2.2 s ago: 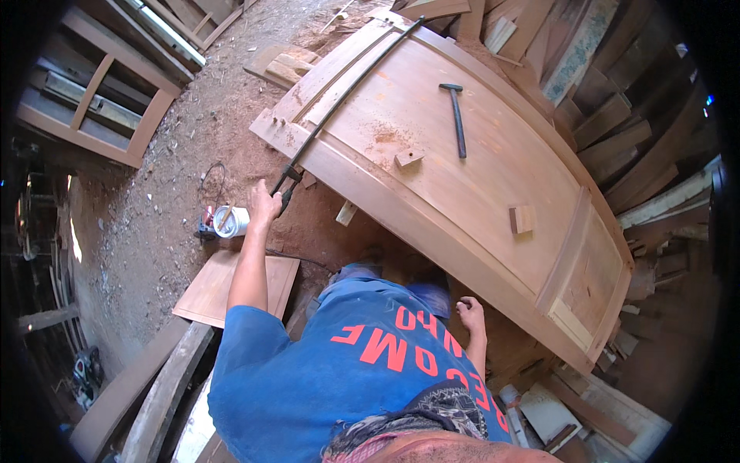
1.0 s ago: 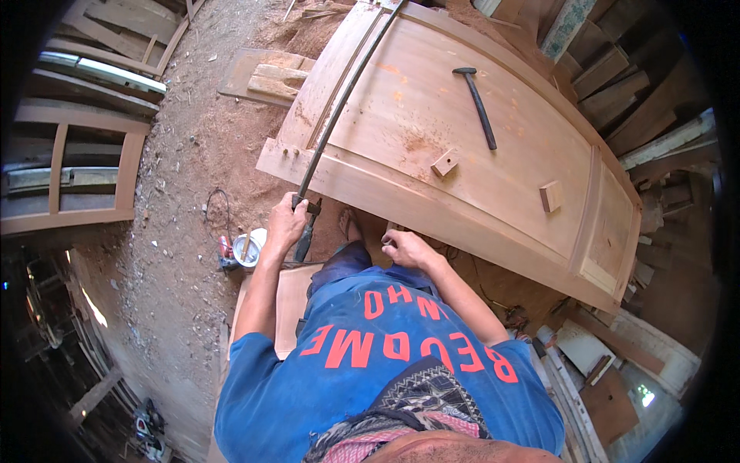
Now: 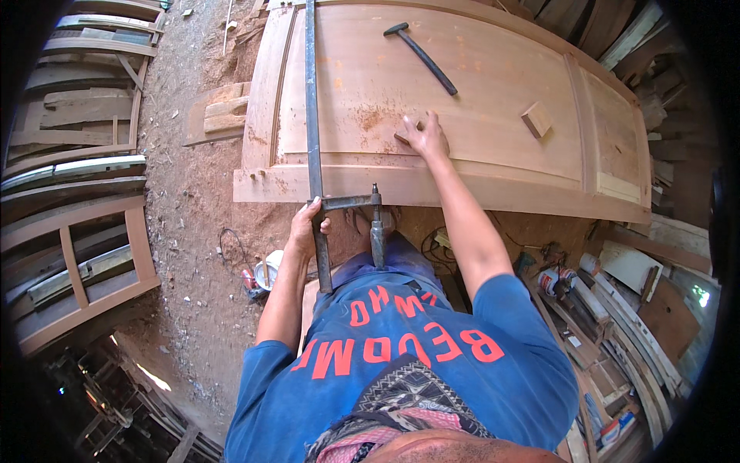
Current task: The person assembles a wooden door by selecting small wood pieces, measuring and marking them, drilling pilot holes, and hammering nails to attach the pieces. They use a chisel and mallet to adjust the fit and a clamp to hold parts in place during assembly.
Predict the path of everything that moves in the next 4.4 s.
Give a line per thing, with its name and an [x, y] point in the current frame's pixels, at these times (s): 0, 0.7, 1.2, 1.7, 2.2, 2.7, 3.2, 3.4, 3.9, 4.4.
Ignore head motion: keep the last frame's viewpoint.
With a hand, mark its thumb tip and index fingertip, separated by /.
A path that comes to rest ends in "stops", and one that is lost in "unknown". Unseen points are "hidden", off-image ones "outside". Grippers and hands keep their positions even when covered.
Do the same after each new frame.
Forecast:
long steel bar clamp: [313, 145] [320, 152] [320, 150] [321, 140] [317, 116] [324, 120] [320, 117] [320, 117] [319, 116] [319, 107]
small wood block with a hole: [408, 134] [385, 171] [385, 173] [378, 168] [375, 141] [380, 145] [376, 149] [376, 149] [371, 145] [377, 147]
left hand: [316, 198]/[326, 199] [324, 192]/[329, 199] [327, 191]/[328, 198] [328, 183]/[332, 188] [325, 156]/[326, 163] [390, 203]/[375, 197] [388, 191]/[380, 199] [386, 195]/[377, 200] [388, 196]/[378, 199] [376, 146]/[356, 141]
right hand: [407, 124]/[426, 120] [390, 168]/[394, 158] [389, 174]/[394, 164] [383, 167]/[386, 158] [382, 141]/[381, 138] [390, 148]/[383, 140] [389, 109]/[388, 108] [409, 80]/[415, 66] [388, 150]/[373, 139] [393, 154]/[377, 139]

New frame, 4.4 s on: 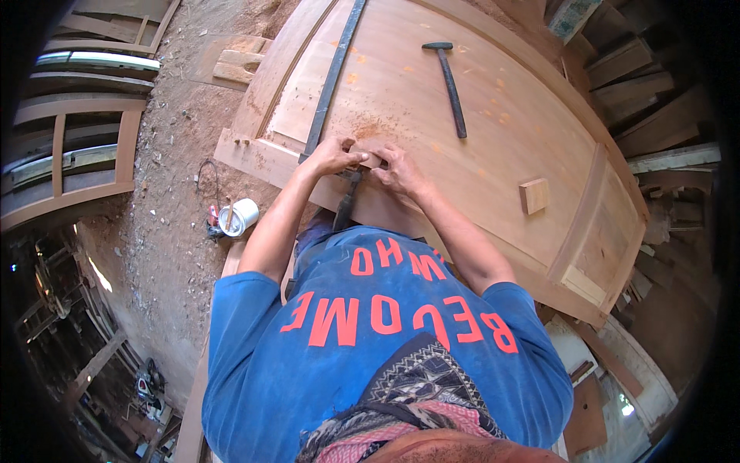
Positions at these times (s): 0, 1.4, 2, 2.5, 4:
small wood block with a hole: [367, 156] [366, 166] [364, 167] stops
dark-handled hammer: [451, 88] [409, 152] [424, 148] [410, 154] [403, 142]
left hand: [364, 157]/[350, 142] [361, 162]/[352, 143] [355, 167]/[344, 143] [353, 172]/[340, 153] [357, 157]/[347, 155]
right hand: [376, 171]/[368, 151] [431, 163]/[429, 149] [436, 172]/[437, 158] [422, 177]/[419, 165] [412, 158]/[413, 150]

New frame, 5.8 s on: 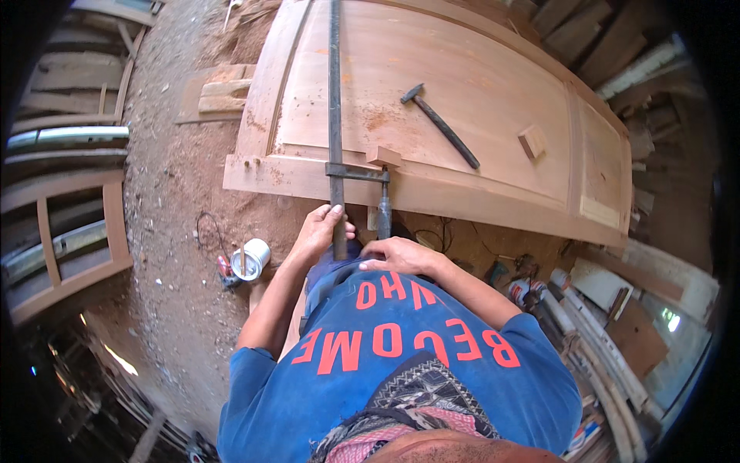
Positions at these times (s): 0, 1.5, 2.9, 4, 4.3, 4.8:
long steel bar clamp: [335, 127] [438, 111] [393, 390] [418, 374] stops
small wood block with a hole: [384, 157] [482, 124] [426, 378] [440, 387] stops
dark-handled hammer: [442, 125] [442, 125] [442, 125] [442, 125] [434, 121] [459, 97]
left hand: [339, 205]/[346, 217] [441, 21]/[428, 25] [399, 349]/[393, 344] [414, 186]/[413, 173] [439, 123]/[423, 105] [461, 99]/[444, 85]
right hand: [365, 265]/[366, 253] [442, 257]/[447, 257] outside/[407, 462] [420, 409]/[414, 415] [439, 385]/[437, 387] [455, 328]/[455, 329]

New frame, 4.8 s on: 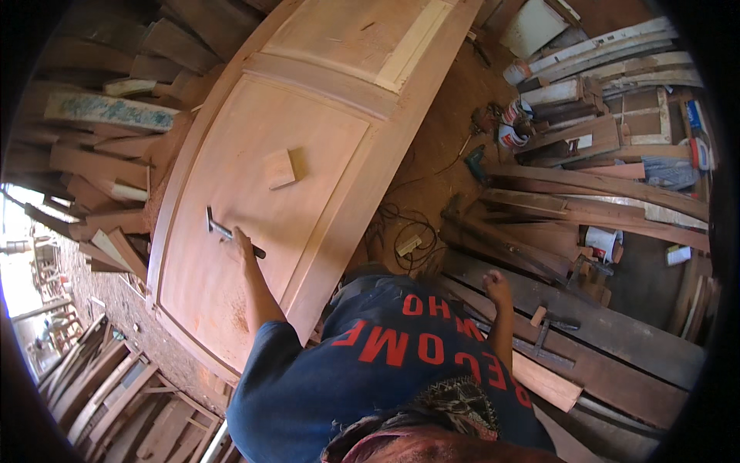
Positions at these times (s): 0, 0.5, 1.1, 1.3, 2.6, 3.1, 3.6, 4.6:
dark-handled hammer: [234, 238] [281, 146] [468, 48] [496, 54] outside outside stops
square wood block: [280, 169] [276, 165] [501, 62] [518, 73] hidden hidden hidden hidden
left hand: [239, 227]/[227, 237] [288, 162]/[278, 170] [484, 73]/[479, 75] [502, 74]/[496, 78] outside [450, 1]/[445, 1] outside outside
right hand: [484, 277]/[487, 273] [477, 260]/[476, 259] [490, 99]/[488, 85] [507, 98]/[508, 96] outside outside [514, 64]/[514, 65] [469, 64]/[474, 63]

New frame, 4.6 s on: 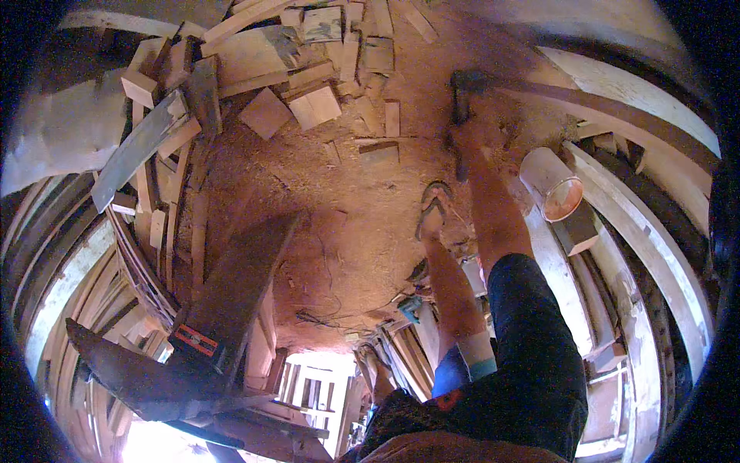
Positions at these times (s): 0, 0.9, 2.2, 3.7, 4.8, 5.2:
wide chisel with wooden handle: [453, 133] [417, 435] outside outside outside outside
hatchet with wooden handle: [461, 116] [453, 426] outside outside outside outside
left hand: [154, 357]/[146, 347] [175, 378]/[157, 365] outside [307, 462]/[292, 459] outside/[303, 459] outside
right hand: [454, 124]/[472, 112] [445, 404]/[435, 382] outside outside outside outside

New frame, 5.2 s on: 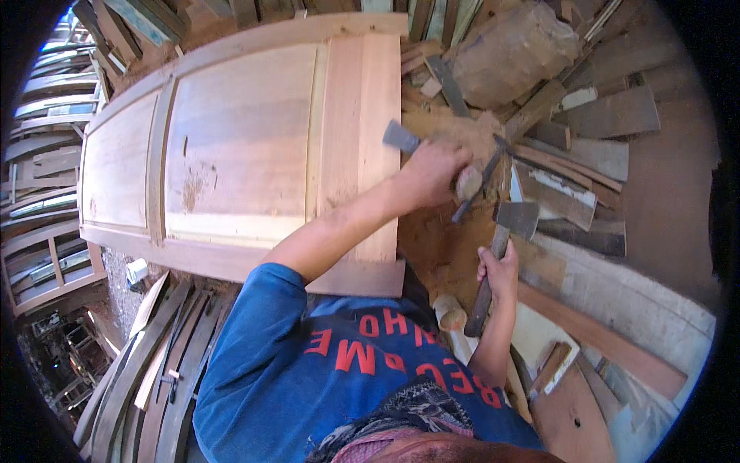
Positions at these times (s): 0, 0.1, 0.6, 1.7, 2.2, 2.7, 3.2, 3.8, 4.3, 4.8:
wide chisel with wooden handle: [431, 156] [438, 101] [412, 38] [384, 39] [360, 36] [295, 134] [191, 241] [173, 230] [175, 236] [171, 243]
hatchet with wooden handle: [498, 255] [503, 239] [518, 175] [496, 106] [411, 81] [456, 164] [308, 250] [233, 225] [216, 205] [203, 232]
left hand: [456, 184]/[466, 162] [462, 128]/[467, 106] [438, 54]/[440, 44] [409, 53]/[413, 41] [395, 50]/[392, 39] [324, 140]/[321, 130] [206, 236]/[204, 228] [185, 224]/[182, 219] [186, 228]/[182, 223] [184, 229]/[181, 225]
right hand: [482, 248]/[491, 245] [489, 231]/[498, 229] [509, 166]/[515, 166] [487, 90]/[496, 92] [419, 75]/[427, 72] [436, 162]/[446, 153] [296, 253]/[304, 246] [224, 236]/[229, 219] [206, 211]/[212, 198] [202, 239]/[202, 220]

